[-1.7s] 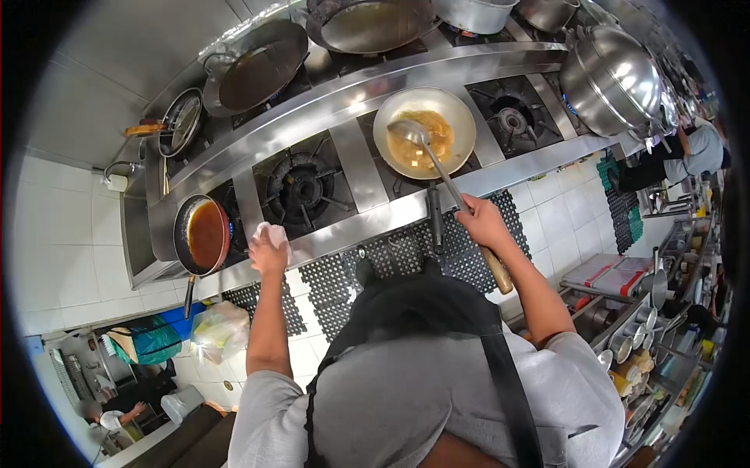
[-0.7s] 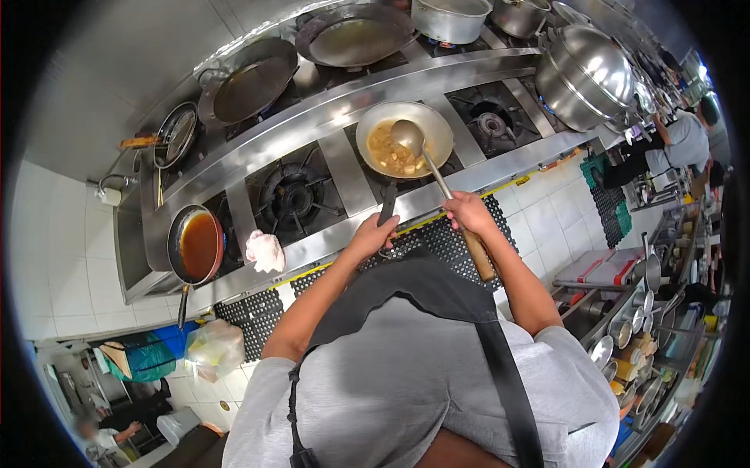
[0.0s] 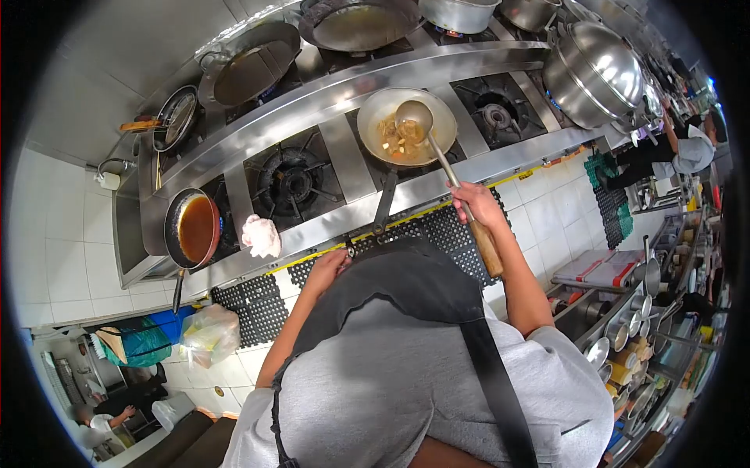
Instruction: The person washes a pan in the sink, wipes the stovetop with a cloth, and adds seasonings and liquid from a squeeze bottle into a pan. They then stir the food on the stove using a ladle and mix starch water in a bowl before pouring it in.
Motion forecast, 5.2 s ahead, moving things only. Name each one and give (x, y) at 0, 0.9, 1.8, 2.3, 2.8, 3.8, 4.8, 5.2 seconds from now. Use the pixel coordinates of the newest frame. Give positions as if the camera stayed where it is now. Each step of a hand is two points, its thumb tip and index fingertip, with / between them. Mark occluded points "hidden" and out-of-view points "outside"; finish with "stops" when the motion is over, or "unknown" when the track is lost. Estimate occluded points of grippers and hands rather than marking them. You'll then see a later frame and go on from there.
long steel ladle with wooden handle: (450, 175) (438, 186) (449, 181) (460, 181) (461, 176) (463, 186) (457, 193) (458, 194)
left hand: (346, 256)/(350, 256) (320, 313)/(316, 313) (317, 314)/(313, 316) (308, 307)/(315, 313) (310, 306)/(316, 310) (314, 301)/(316, 300) (396, 208)/(395, 213) (395, 207)/(395, 212)
right hand: (453, 187)/(449, 192) (440, 202)/(444, 194) (446, 190)/(444, 195) (464, 202)/(467, 187) (475, 201)/(473, 176) (478, 208)/(476, 187) (476, 220)/(475, 205) (476, 217)/(475, 202)

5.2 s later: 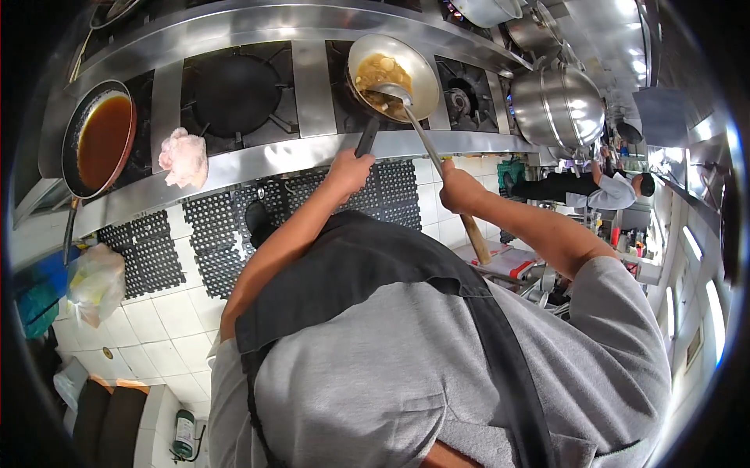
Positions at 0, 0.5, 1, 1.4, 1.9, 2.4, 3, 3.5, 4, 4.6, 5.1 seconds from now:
long steel ladle with wooden handle: (437, 163) (449, 153) (449, 152) (456, 147) (428, 132) (427, 134) (429, 133) (422, 151) (440, 145) (444, 146) (429, 142)
left hand: (375, 157)/(369, 162) (369, 154)/(362, 162) (243, 228)/(246, 229) (224, 300)/(218, 295) (213, 267)/(216, 264) (226, 296)/(222, 294) (226, 294)/(220, 290) (219, 255)/(221, 254) (223, 285)/(218, 284) (222, 279)/(216, 278) (228, 287)/(222, 288)
right hand: (450, 190)/(452, 175) (458, 177)/(459, 166) (454, 174)/(456, 162) (459, 167)/(464, 151) (423, 141)/(423, 145) (419, 144)/(422, 152) (425, 146)/(419, 146) (418, 172)/(410, 163) (430, 160)/(428, 164) (442, 163)/(444, 151) (429, 158)/(432, 148)

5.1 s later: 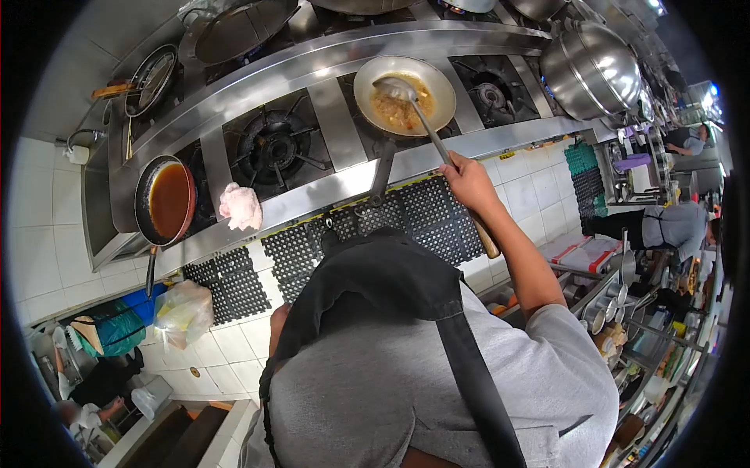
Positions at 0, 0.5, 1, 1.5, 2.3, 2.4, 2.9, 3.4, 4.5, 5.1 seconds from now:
long steel ladle with wooden handle: (442, 151) (453, 141) (455, 169) (484, 169) (480, 158) (477, 164) (466, 144) (436, 151) (490, 188) (494, 345)
left hand: (296, 308)/(292, 309) (296, 306)/(292, 306) (330, 233)/(332, 229) (384, 189)/(387, 191) (352, 213)/(362, 220) (368, 196)/(377, 205) (381, 184)/(379, 192) (379, 183)/(380, 195) (326, 239)/(324, 244) (496, 235)/(488, 234)
right hand: (444, 167)/(450, 156) (449, 156)/(454, 158) (460, 192)/(460, 182) (490, 190)/(487, 174) (479, 177)/(473, 169) (478, 184)/(473, 176) (466, 158)/(471, 147) (432, 166)/(441, 155) (477, 232)/(492, 218) (488, 347)/(482, 349)

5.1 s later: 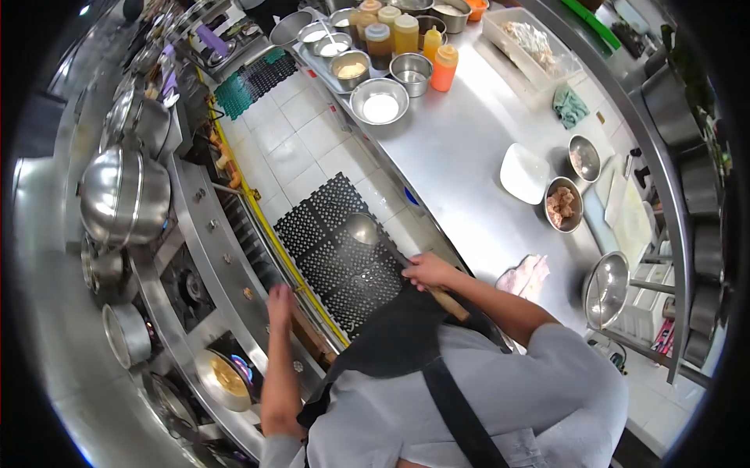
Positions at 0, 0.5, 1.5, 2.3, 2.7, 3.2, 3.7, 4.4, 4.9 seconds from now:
long steel ladle with wooden handle: (402, 261) (428, 261) (268, 404) outside outside outside outside outside outside
steel bowl of white starch: (380, 103) (377, 105) (320, 464) outside outside outside outside outside outside
left hand: (288, 287)/(291, 292) (372, 124)/(374, 128) (340, 466)/(331, 458) (485, 467)/(481, 464) outside outside outside outside outside
right hand: (403, 274)/(409, 278) (435, 281)/(436, 285) (293, 398)/(295, 396) outside outside outside outside outside outside

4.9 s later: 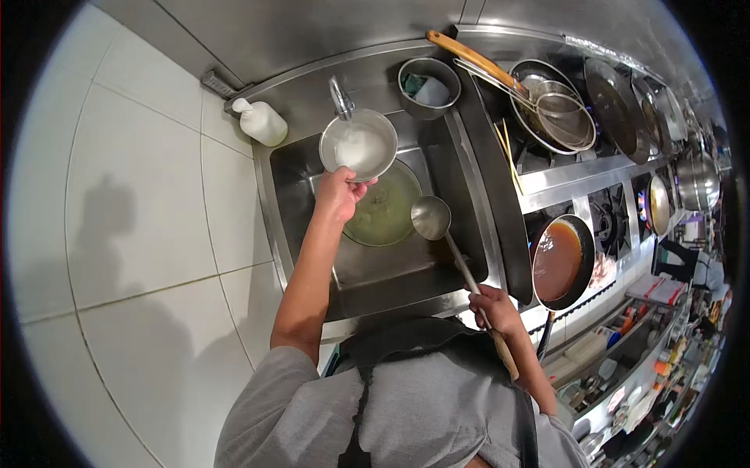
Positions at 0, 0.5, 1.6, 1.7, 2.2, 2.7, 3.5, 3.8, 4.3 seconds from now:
long steel ladle with wooden handle: (468, 276) (413, 238) (475, 300) (474, 301) (490, 303) (494, 310) (464, 304) (462, 310) (468, 319)
steel bowl of white starch: (357, 145) (311, 204) (335, 225) (349, 228) (342, 215) (340, 207) (352, 205) (355, 202) (356, 200)
left hand: (351, 173)/(357, 163) (310, 235)/(311, 215) (343, 252)/(342, 237) (345, 252)/(346, 237) (344, 243)/(347, 232) (344, 234)/(347, 218) (347, 235)/(337, 206) (346, 230)/(332, 200) (345, 232)/(322, 196)
right hand: (471, 296)/(470, 299) (420, 263)/(426, 260) (474, 317)/(475, 324) (473, 318)/(475, 325) (485, 318)/(484, 325) (491, 326)/(487, 331) (473, 313)/(459, 312) (475, 319)/(456, 320) (484, 327)/(461, 327)

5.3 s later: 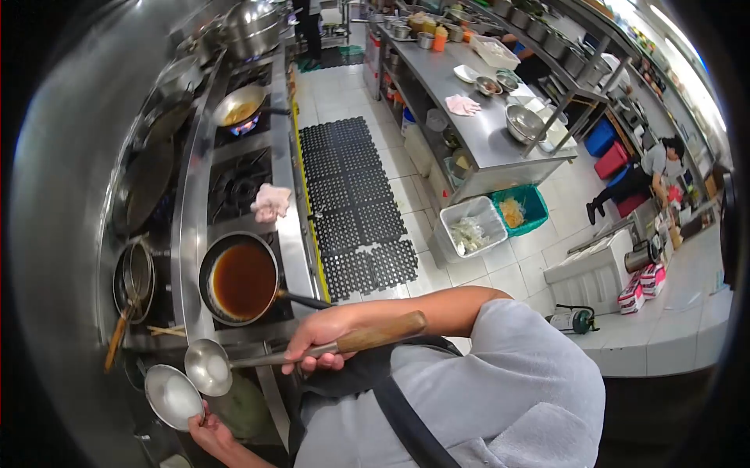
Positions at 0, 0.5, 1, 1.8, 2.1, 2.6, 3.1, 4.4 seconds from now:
long steel ladle with wooden handle: (293, 355) (432, 216) (399, 133) (276, 81) (274, 84) (273, 83) (277, 58) (270, 85)
steel bowl of white starch: (173, 397) (264, 231) (309, 163) (285, 138) (291, 128) (268, 119) (226, 102) (227, 115)
left hand: (194, 414)/(191, 404) (276, 261)/(273, 247) (314, 180)/(310, 173) (297, 141)/(286, 146) (308, 126)/(298, 134) (282, 117)/(271, 126) (232, 104)/(220, 111) (237, 116)/(233, 123)
right hand: (288, 357)/(292, 372) (436, 214)/(426, 228) (413, 130)/(401, 141) (278, 82)/(282, 87) (277, 86)/(280, 89) (277, 84)/(278, 88) (278, 58)/(280, 63) (271, 85)/(272, 89)

